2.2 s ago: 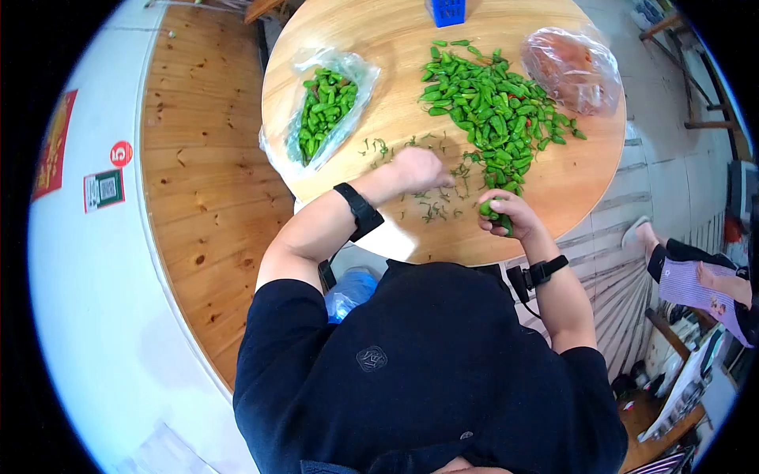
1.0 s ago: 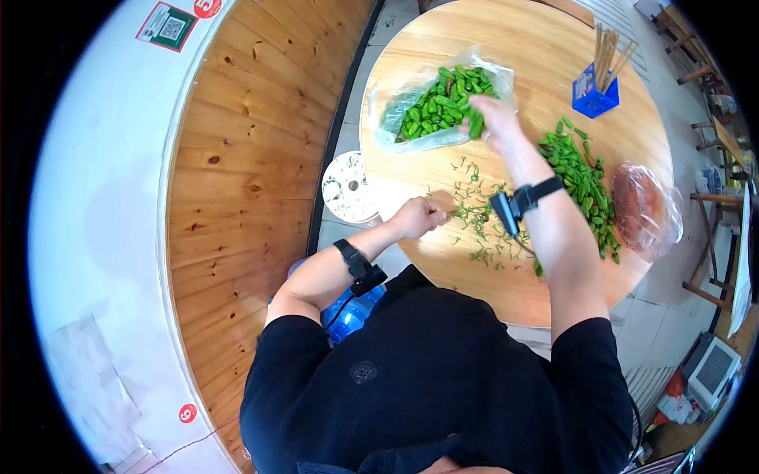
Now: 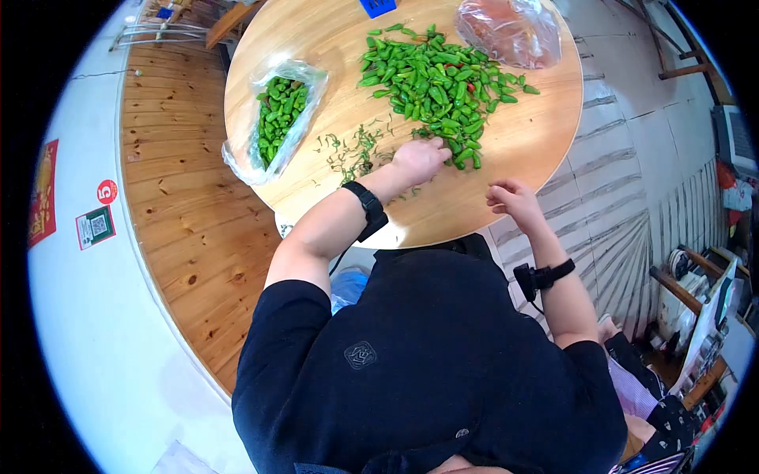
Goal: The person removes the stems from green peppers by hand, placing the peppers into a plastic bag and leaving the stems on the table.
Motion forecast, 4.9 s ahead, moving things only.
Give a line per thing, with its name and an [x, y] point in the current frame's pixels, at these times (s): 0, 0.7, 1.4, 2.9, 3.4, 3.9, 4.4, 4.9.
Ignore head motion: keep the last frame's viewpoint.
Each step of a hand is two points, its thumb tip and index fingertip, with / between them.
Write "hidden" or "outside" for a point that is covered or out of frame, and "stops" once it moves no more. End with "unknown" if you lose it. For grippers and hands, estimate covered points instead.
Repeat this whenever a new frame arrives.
handful of green peppers: hidden hidden [456, 189] [475, 195] [484, 197] [466, 203] [485, 188] [466, 193]
left hand: [442, 167]/[442, 160] [449, 203]/[441, 201] [429, 171]/[426, 172] [436, 165]/[420, 165] [468, 155]/[463, 146] [435, 168]/[429, 161] [460, 165]/[460, 157] [442, 185]/[439, 189]
right hand: [493, 188]/[490, 186] [456, 179]/[450, 187] [446, 170]/[443, 175] [465, 177]/[465, 189] [475, 177]/[473, 180] [459, 209]/[461, 208] [469, 184]/[468, 180] [448, 196]/[447, 185]

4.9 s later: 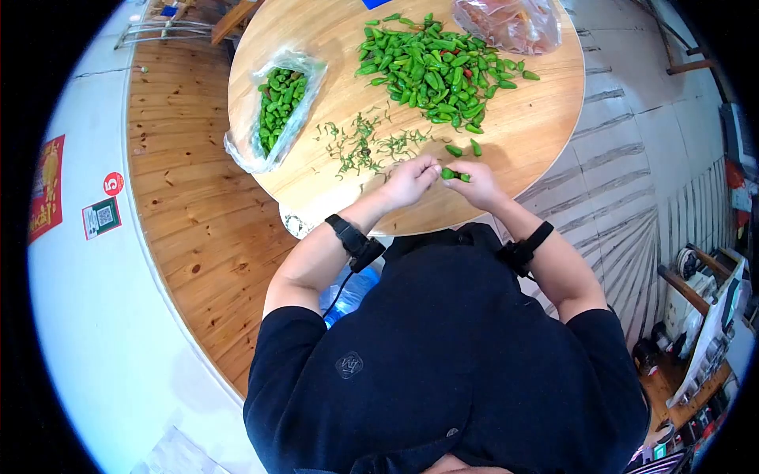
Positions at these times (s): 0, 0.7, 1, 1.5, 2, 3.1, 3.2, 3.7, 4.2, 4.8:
handful of green peppers: [463, 178] [490, 176] [466, 190] [508, 188] [478, 170] [511, 178] [515, 182] [459, 173] [295, 112] hidden
small green pepper: [454, 150] [458, 148] [465, 169] hidden hidden hidden hidden hidden hidden hidden
left hand: [438, 169]/[435, 174] [463, 156]/[459, 148] [457, 159]/[452, 161] [476, 154]/[464, 152] [452, 163]/[443, 167] [457, 136]/[456, 132] [457, 133]/[456, 130] [443, 158]/[443, 158] [330, 173]/[330, 170] [351, 158]/[347, 154]
right hand: [444, 181]/[444, 170] [475, 175]/[474, 174] [452, 173]/[450, 177] [499, 174]/[496, 175] [472, 156]/[468, 154] [514, 166]/[502, 163] [518, 170]/[507, 166] [442, 168]/[445, 170] [273, 113]/[280, 111] [396, 112]/[396, 113]

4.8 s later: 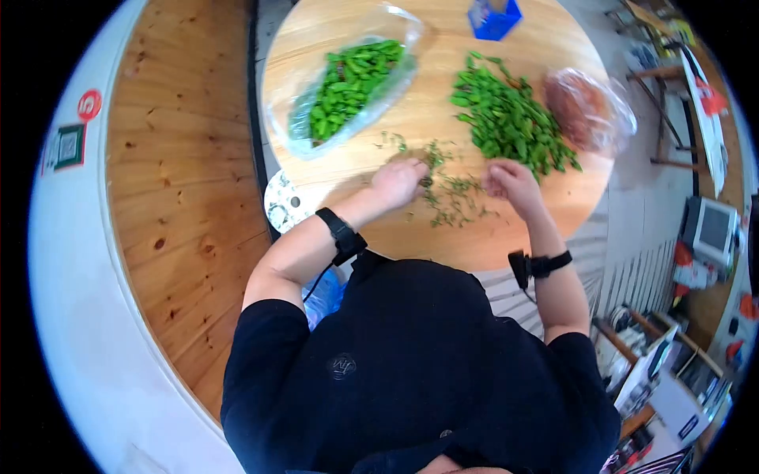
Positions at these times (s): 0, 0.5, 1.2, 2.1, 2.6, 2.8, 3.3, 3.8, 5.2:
handful of green peppers: hidden hidden hidden [526, 228] [517, 230] [517, 230] [532, 244] [512, 228] [532, 242]
small green pepper: hidden hidden hidden hidden [511, 218] [508, 219] [529, 229] hidden hidden
left hand: [426, 188]/[419, 180] [503, 191]/[500, 184] [508, 229]/[498, 232] [515, 189]/[507, 173] [511, 223]/[504, 214] [505, 225]/[497, 220] [510, 209]/[496, 202] [505, 223]/[497, 218] [517, 190]/[510, 179]
right hand: [495, 168]/[488, 165] [535, 245]/[530, 240] [516, 221]/[515, 218] [530, 215]/[522, 212] [517, 211]/[510, 207] [517, 213]/[513, 211] [535, 226]/[533, 228] [510, 210]/[505, 215] [535, 226]/[528, 221]

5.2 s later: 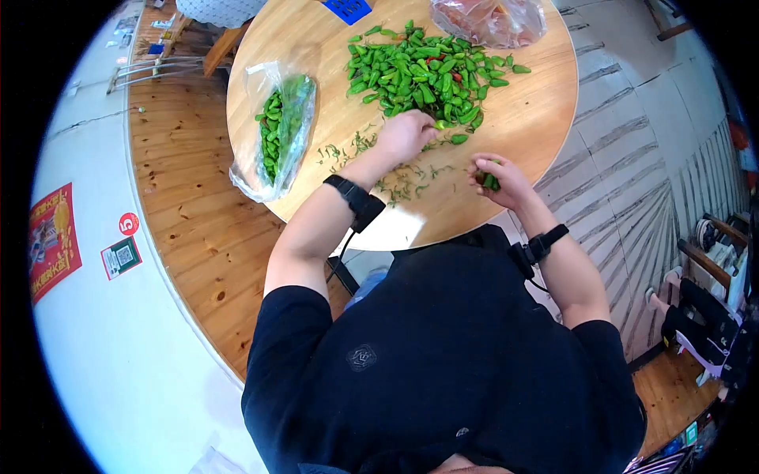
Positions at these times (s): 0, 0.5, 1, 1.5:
handful of green peppers: [489, 180] [506, 184] [455, 166] [293, 137]
left hand: [437, 134]/[430, 128] [449, 143]/[443, 139] [433, 179]/[431, 184] [352, 202]/[355, 196]
right hand: [480, 162]/[474, 159] [502, 164]/[496, 167] [441, 166]/[439, 160] [277, 131]/[282, 131]

